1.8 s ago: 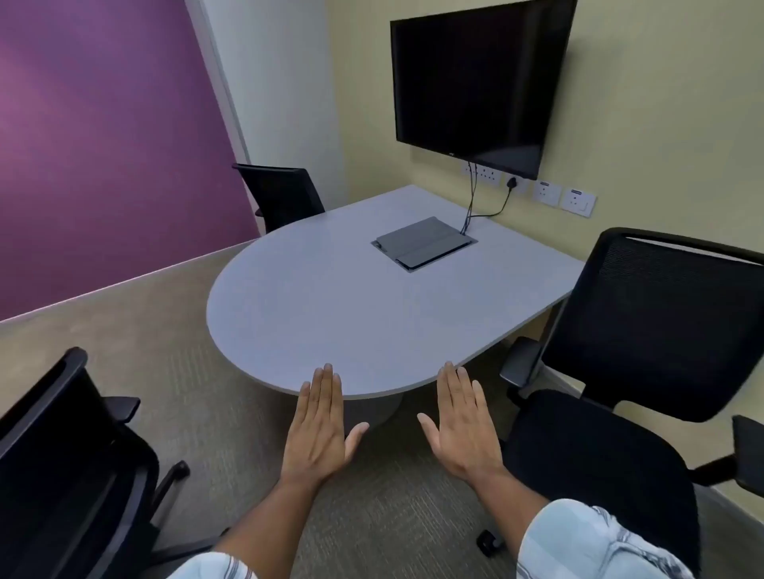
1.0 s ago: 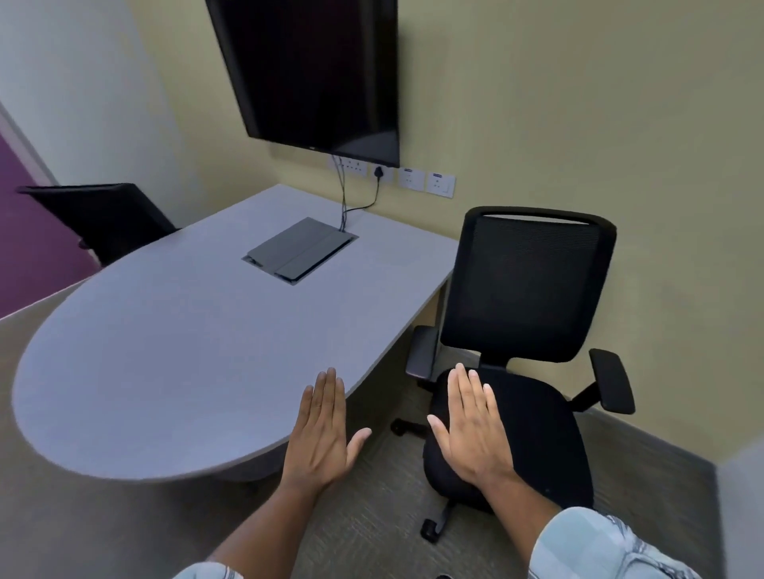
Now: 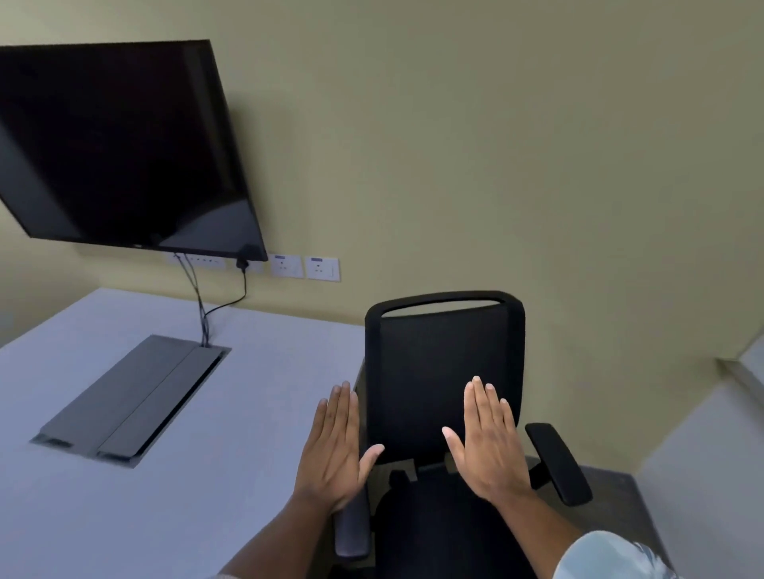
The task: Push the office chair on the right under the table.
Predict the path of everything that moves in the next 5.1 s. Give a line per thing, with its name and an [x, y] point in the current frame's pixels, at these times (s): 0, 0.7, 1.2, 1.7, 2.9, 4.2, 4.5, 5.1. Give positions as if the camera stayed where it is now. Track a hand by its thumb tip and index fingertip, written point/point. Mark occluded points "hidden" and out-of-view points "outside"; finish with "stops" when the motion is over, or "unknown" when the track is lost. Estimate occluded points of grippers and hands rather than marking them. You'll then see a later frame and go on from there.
black mesh office chair: [444, 442] [444, 442] [443, 427] [428, 435] [408, 478] [454, 553] [448, 557] [438, 561]
left hand: [377, 442]/[349, 396] [400, 322]/[379, 293] [402, 322]/[384, 295] [365, 341]/[351, 316] [303, 565]/[314, 534] [397, 553]/[353, 550] outside outside
right hand: [448, 429]/[473, 390] [424, 322]/[443, 293] [416, 314]/[427, 292] [379, 326]/[392, 303] [301, 470]/[310, 426] outside outside outside

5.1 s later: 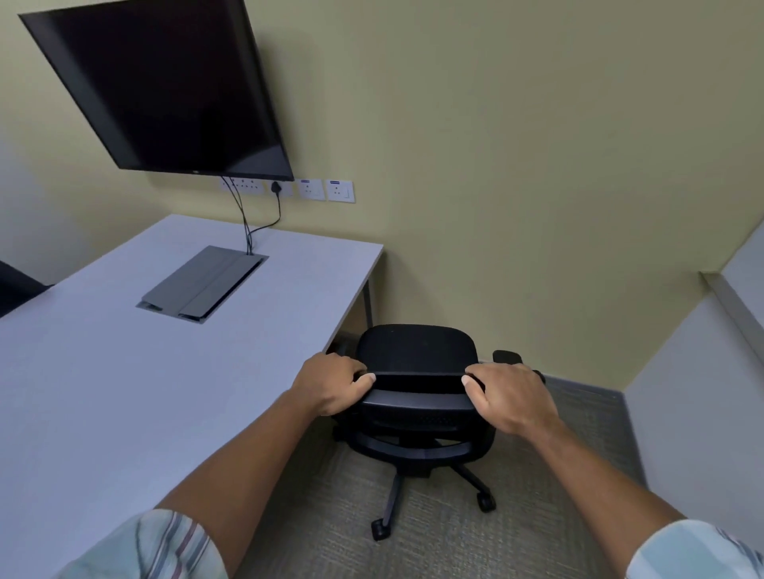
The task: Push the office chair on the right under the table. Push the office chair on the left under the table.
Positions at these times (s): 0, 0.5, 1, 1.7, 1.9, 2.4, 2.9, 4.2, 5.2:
black mesh office chair: [415, 408] [425, 396] [405, 363] [398, 333] [402, 319] [410, 287] [398, 288] [391, 266] [397, 275]
left hand: [374, 370]/[366, 375] [383, 374]/[369, 389] [385, 357]/[369, 378] [406, 326]/[395, 350] [413, 317]/[402, 338] [414, 289]/[405, 306] [397, 276]/[387, 299] [363, 264]/[345, 280] [325, 285]/[277, 293]
right hand: [468, 374]/[478, 390] [475, 357]/[471, 357] [452, 319]/[450, 320] [442, 286]/[434, 285] [442, 279]/[432, 277] [433, 250]/[422, 255] [411, 244]/[402, 245] [383, 228]/[369, 231] [334, 237]/[303, 224]

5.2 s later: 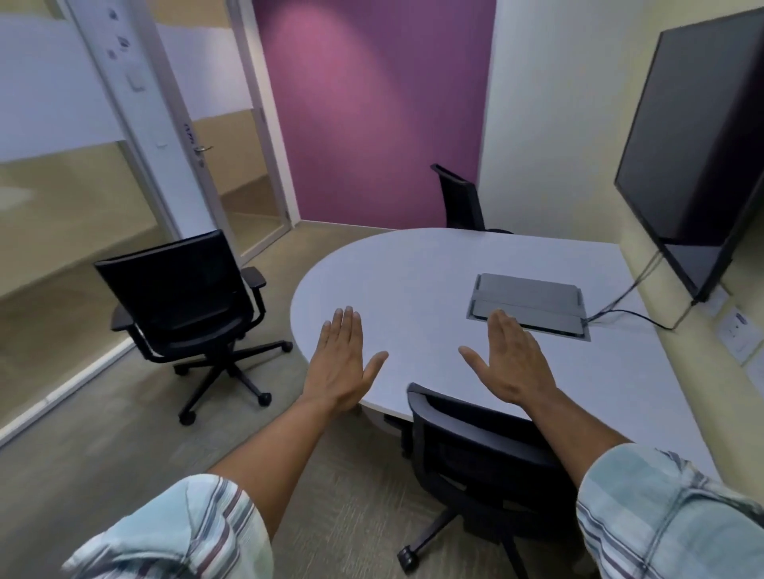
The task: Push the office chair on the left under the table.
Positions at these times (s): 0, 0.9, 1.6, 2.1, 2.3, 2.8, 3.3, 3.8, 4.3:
black mesh office chair: [191, 316] [191, 316] [191, 316] [191, 316] [193, 302] [195, 312] [197, 310] [199, 310] [212, 309]
left hand: [382, 352]/[351, 312] [176, 334]/[147, 312] [135, 297]/[109, 289] [137, 263]/[114, 255] [133, 249]/[115, 243] [134, 247]/[130, 264] [143, 248]/[140, 259] [136, 249]/[139, 258] [126, 252]/[140, 254]
right hand: [466, 346]/[497, 314] [216, 313]/[242, 283] [163, 283]/[183, 265] [162, 255]/[176, 237] [158, 242]/[173, 229] [161, 240]/[183, 249] [178, 236]/[198, 247] [174, 241]/[196, 252] [162, 248]/[184, 262]

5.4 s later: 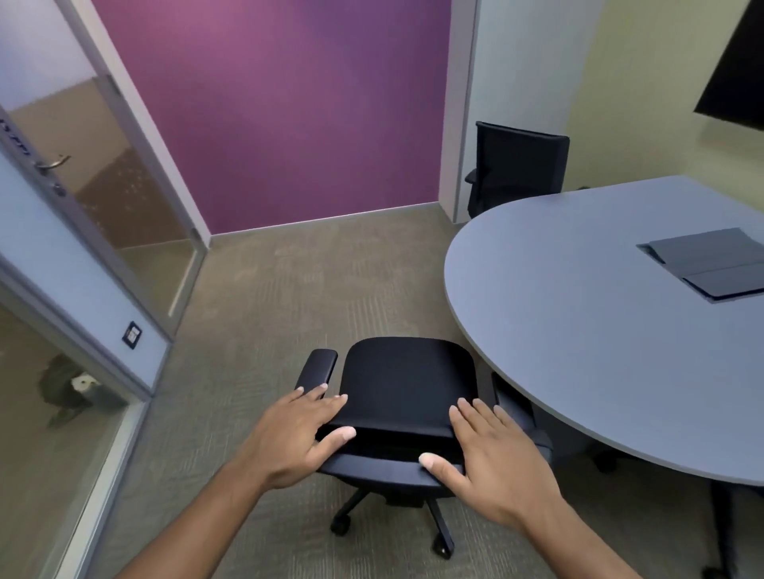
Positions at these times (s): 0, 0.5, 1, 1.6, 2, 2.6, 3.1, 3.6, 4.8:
black mesh office chair: [406, 424] [411, 410] [413, 396] [426, 390] [419, 389] [407, 381] [404, 367] [403, 365] [393, 374]
left hand: [348, 425]/[344, 395] [321, 380]/[331, 359] [324, 336]/[344, 323] [341, 300]/[359, 292] [339, 287]/[353, 284] [320, 266]/[341, 266] [327, 250]/[350, 254] [329, 247]/[353, 252] [306, 250]/[330, 255]
right hand: [429, 452]/[451, 402] [376, 423]/[422, 397] [359, 379]/[418, 363] [358, 342]/[416, 335] [351, 339]/[404, 347] [332, 306]/[368, 330] [331, 289]/[367, 309] [335, 287]/[370, 305] [282, 284]/[294, 316]

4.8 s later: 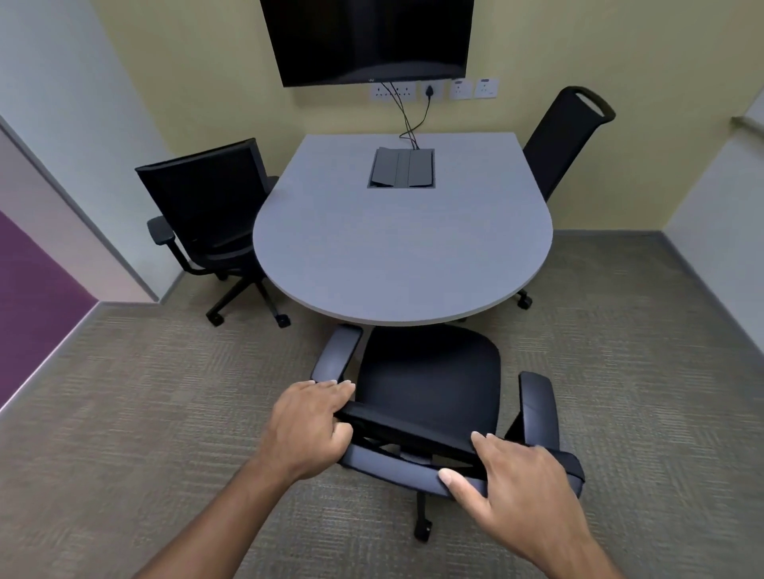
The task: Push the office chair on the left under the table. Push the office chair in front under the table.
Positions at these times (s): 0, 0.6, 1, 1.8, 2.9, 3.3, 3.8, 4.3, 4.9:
black mesh office chair: [426, 418] [414, 406] [398, 394] [401, 398] [390, 393] [390, 393] [390, 393] hidden hidden
left hand: [335, 430]/[347, 397] [301, 393]/[319, 368] [303, 365]/[313, 345] [333, 365]/[322, 366] [296, 351]/[264, 311] [211, 345]/[181, 306] [125, 310]/[96, 286] [99, 251]/[68, 239] [88, 199]/[71, 188]
right hand: [445, 469]/[486, 467] [390, 438]/[432, 429] [397, 381]/[433, 377] [418, 380]/[448, 375] [395, 351]/[427, 302] [308, 321]/[341, 273] [182, 285]/[212, 245] [148, 237]/[170, 212] [130, 189]/[151, 166]

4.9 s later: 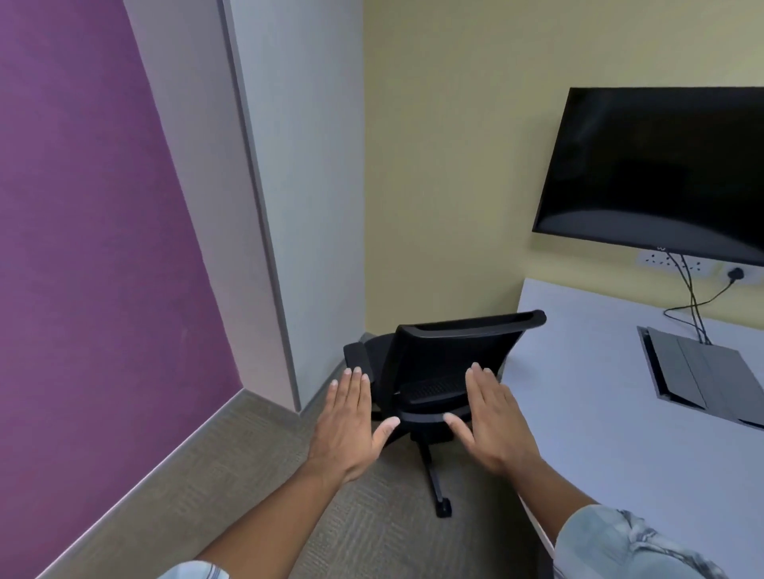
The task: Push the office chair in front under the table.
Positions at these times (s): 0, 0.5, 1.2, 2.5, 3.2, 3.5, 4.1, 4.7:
black mesh office chair: [430, 376] [432, 372] [430, 372] [416, 376] [439, 368] [448, 368] [463, 368] [473, 361]
left hand: [393, 415]/[361, 373] [417, 331]/[390, 307] [448, 321]/[423, 333] [376, 304]/[376, 304] [389, 286]/[394, 289] [401, 281]/[407, 283] [421, 272]/[429, 273] [440, 258]/[450, 262]
right hand: [449, 409]/[472, 367] [451, 332]/[474, 309] [488, 308]/[496, 312] [413, 317]/[431, 336] [415, 300]/[430, 324] [423, 292]/[437, 320] [433, 284]/[454, 310] [436, 277]/[446, 299]

